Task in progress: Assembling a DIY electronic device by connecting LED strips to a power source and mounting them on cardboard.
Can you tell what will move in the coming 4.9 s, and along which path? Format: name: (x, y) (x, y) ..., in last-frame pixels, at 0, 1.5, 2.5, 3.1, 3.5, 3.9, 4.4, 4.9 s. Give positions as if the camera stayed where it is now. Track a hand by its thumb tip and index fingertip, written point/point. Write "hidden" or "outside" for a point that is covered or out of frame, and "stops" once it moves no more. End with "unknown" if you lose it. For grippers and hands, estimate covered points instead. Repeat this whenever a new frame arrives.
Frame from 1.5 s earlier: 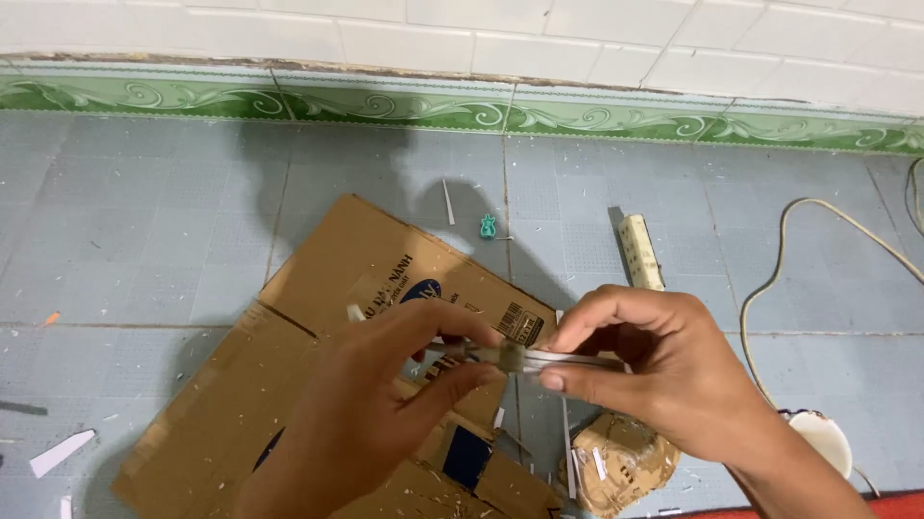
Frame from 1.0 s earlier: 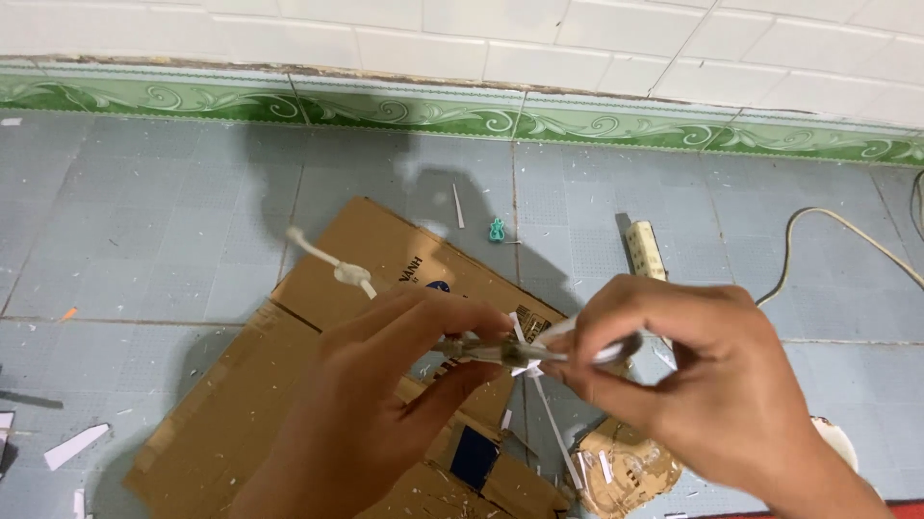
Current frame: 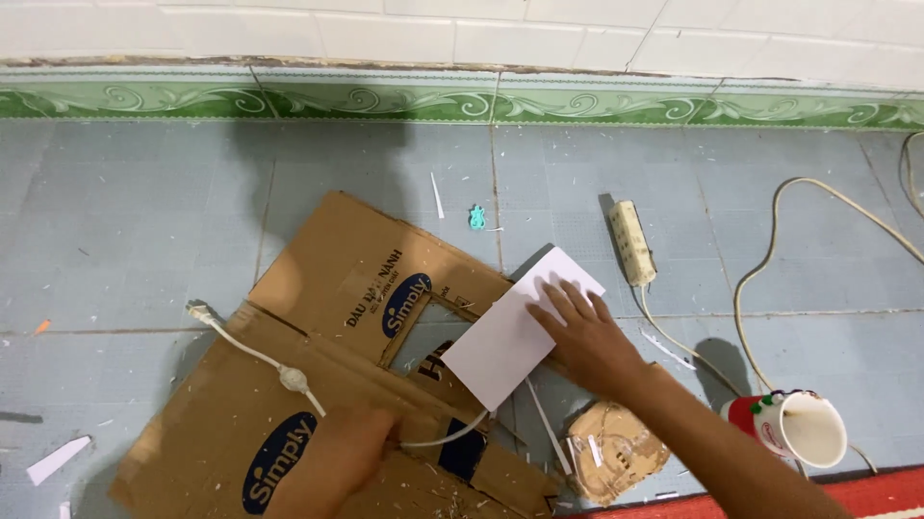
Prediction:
white panel with LED strip: (520, 329) (506, 367) (506, 367) (506, 367) (506, 367) (506, 367) (506, 367) (422, 434)
white power cord with plug: (293, 379) (524, 246) (505, 253) (511, 260) (510, 258) (519, 250) (512, 258) (512, 258)
cream power strip: (631, 242) (631, 242) (645, 229) (643, 230) (637, 234) (645, 228) (639, 264) (639, 264)
left hand: (381, 444)/(381, 447) (521, 255)/(521, 253) (626, 239)/(619, 240) (627, 247)/(627, 239) (619, 244)/(630, 231) (600, 235)/(609, 219) (344, 409)/(331, 385) (376, 422)/(357, 408)
right hand: (543, 355)/(532, 302) (654, 262)/(668, 243) (652, 254)/(656, 238) (647, 255)/(653, 243) (641, 262)/(643, 251) (645, 254)/(659, 234) (567, 362)/(567, 351) (484, 462)/(491, 415)

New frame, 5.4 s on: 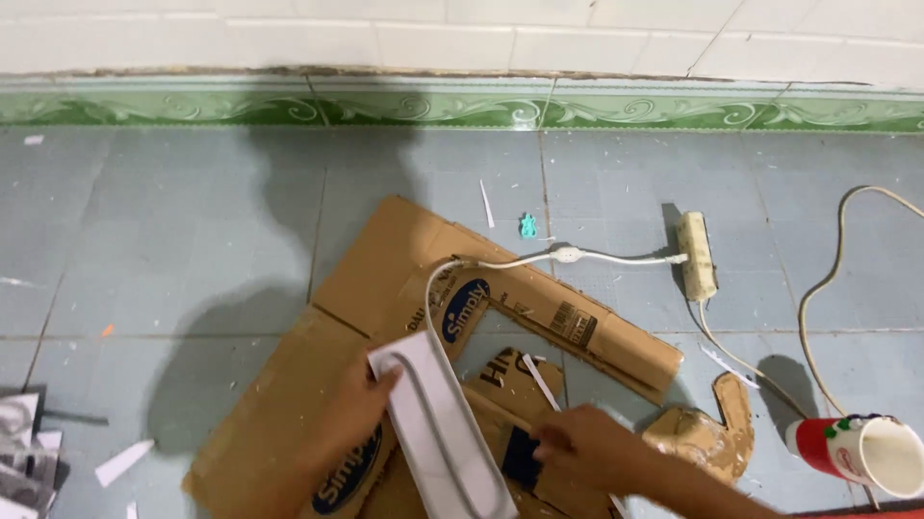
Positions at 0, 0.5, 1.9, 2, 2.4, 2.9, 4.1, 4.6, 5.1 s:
white panel with LED strip: (440, 432) (391, 461) (463, 356) (468, 361) (493, 356) (426, 462) (455, 443) (461, 432) (462, 440)
white power cord with plug: (566, 255) (566, 255) (649, 212) (663, 219) (691, 209) (646, 248) (531, 274) stops
left hand: (394, 372)/(386, 350) (364, 360)/(358, 344) (407, 284)/(408, 294) (407, 289)/(399, 299) (427, 269)/(414, 279) (367, 359)/(363, 341) (398, 341)/(403, 337) (404, 341)/(413, 335) (410, 328)/(417, 335)
right hand: (543, 454)/(540, 446) (616, 341)/(629, 340) (617, 236)/(629, 203) (624, 241)/(640, 204) (647, 227)/(661, 188) (535, 257)/(511, 238) (455, 353)/(452, 338) (439, 350)/(444, 330) (433, 367)/(442, 343)

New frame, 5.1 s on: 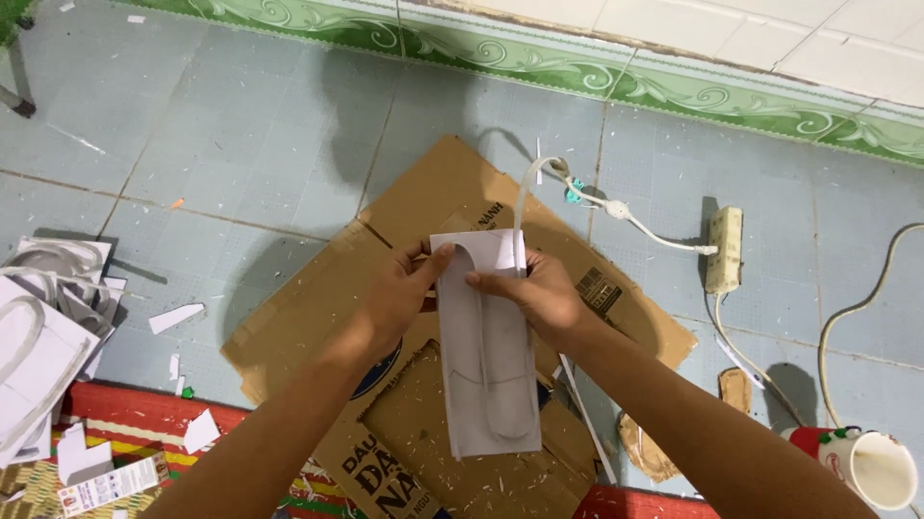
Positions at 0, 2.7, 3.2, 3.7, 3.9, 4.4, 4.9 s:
white panel with LED strip: (485, 343) (441, 336) (441, 336) (458, 353) (456, 353) (386, 347) (408, 334)

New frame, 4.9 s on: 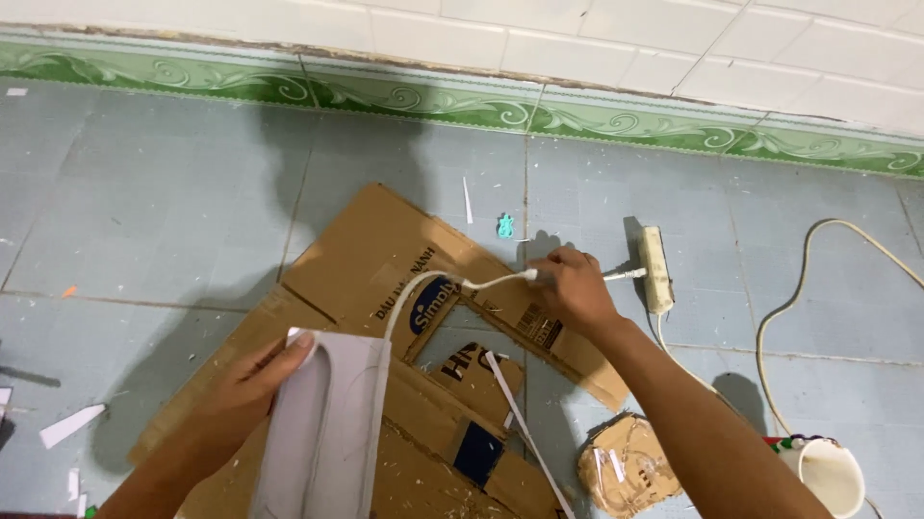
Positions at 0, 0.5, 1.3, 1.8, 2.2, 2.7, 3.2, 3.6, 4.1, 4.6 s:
white panel with LED strip: (325, 428) (336, 411) (376, 453) (399, 418) (361, 435) (360, 467) (342, 507) (265, 484) (230, 514) hidden
white power cord with plug: (540, 274) (644, 284) (681, 314) (661, 284) (650, 292) (611, 300) (633, 313) (546, 329) hidden hidden
small two-pin connector: hidden hidden hidden hidden hidden hidden hidden (501, 393) (545, 335) (662, 298)
left hand: (302, 348)/(314, 344) (308, 354)/(323, 346) (522, 314)/(519, 338) (532, 311)/(546, 319) (492, 300)/(491, 322) (495, 327)/(517, 338) (491, 335)/(502, 342) (489, 415)/(496, 432) (455, 395)/(464, 382) (620, 357)/(637, 308)
right hand: (537, 292)/(530, 268) (610, 297)/(618, 281) (649, 299)/(663, 304) (603, 311)/(622, 271) (601, 299)/(587, 278) (583, 314)/(566, 283) (567, 322)/(551, 303) (510, 384)/(545, 413) (564, 340)/(534, 340) (730, 295)/(703, 264)

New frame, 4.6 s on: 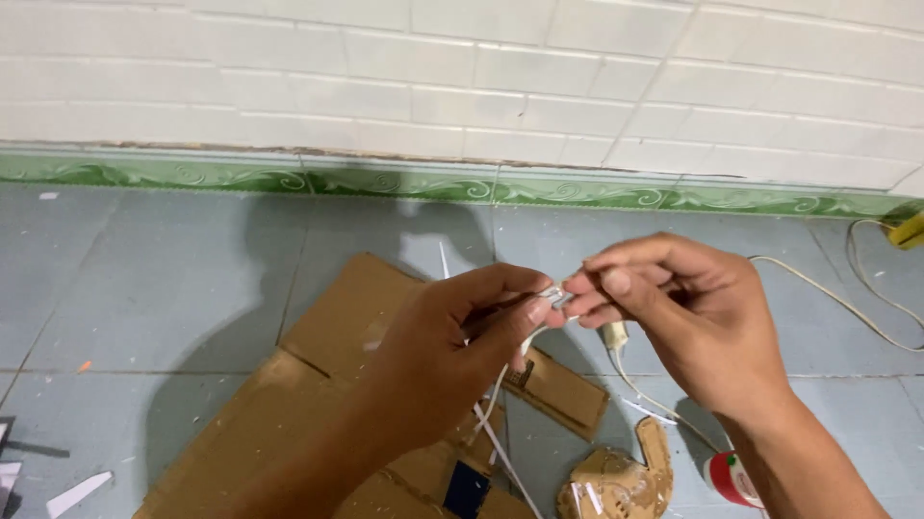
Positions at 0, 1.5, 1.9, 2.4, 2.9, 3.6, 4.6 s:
white panel with LED strip: hidden (367, 335) (363, 332) (493, 429) (521, 371) (370, 328) (588, 318)
small two-pin connector: (569, 291) (607, 292) (601, 296) (614, 316) (623, 320) (618, 319) (612, 310)
left hand: (533, 320)/(548, 296) (561, 325)/(588, 290) (553, 318)/(582, 290) (560, 314)/(597, 315) (570, 319)/(601, 312) (572, 343)/(599, 313) (579, 348)/(590, 313)
right hand: (608, 283)/(590, 266) (626, 295)/(619, 276) (618, 297)/(611, 278) (631, 334)/(643, 299) (647, 345)/(658, 313) (635, 335)/(647, 306) (619, 334)/(637, 315)

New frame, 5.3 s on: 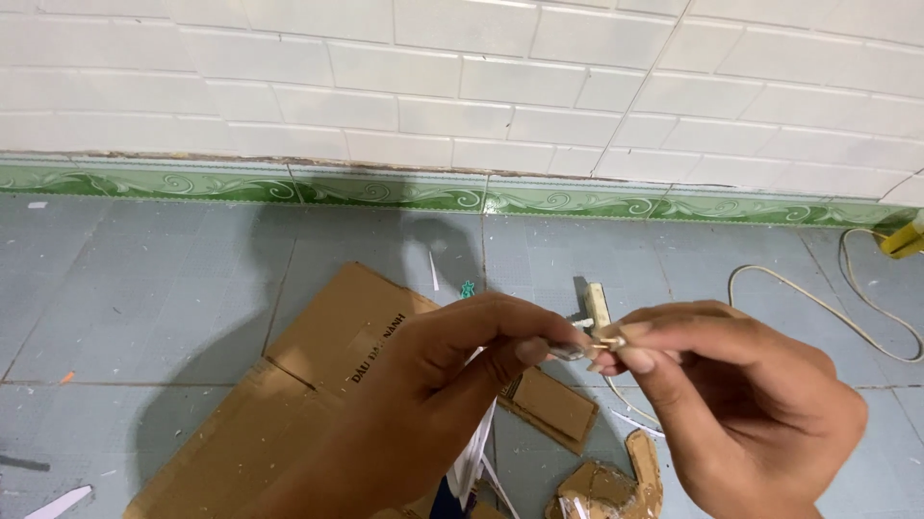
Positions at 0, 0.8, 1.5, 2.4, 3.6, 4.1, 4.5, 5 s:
white panel with LED strip: (468, 461) (476, 464) (370, 345) (310, 430) (301, 414) (436, 491) (412, 510) (422, 506)
small two-pin connector: (609, 343) (604, 384) (583, 356) (597, 352) (565, 372) (560, 369) (551, 369) (550, 368)
left hand: (535, 353)/(570, 352) (538, 364)/(575, 372) (530, 347)/(561, 358) (538, 372)/(546, 375) (524, 370)/(522, 386) (518, 368)/(512, 403) (515, 370)/(509, 404) (515, 367)/(508, 411)
right hand: (626, 360)/(642, 339) (627, 396)/(632, 388) (611, 381)/(610, 348) (617, 364)/(614, 327) (581, 380)/(575, 359) (578, 377)/(566, 361) (567, 378)/(558, 359) (561, 373)/(550, 362)

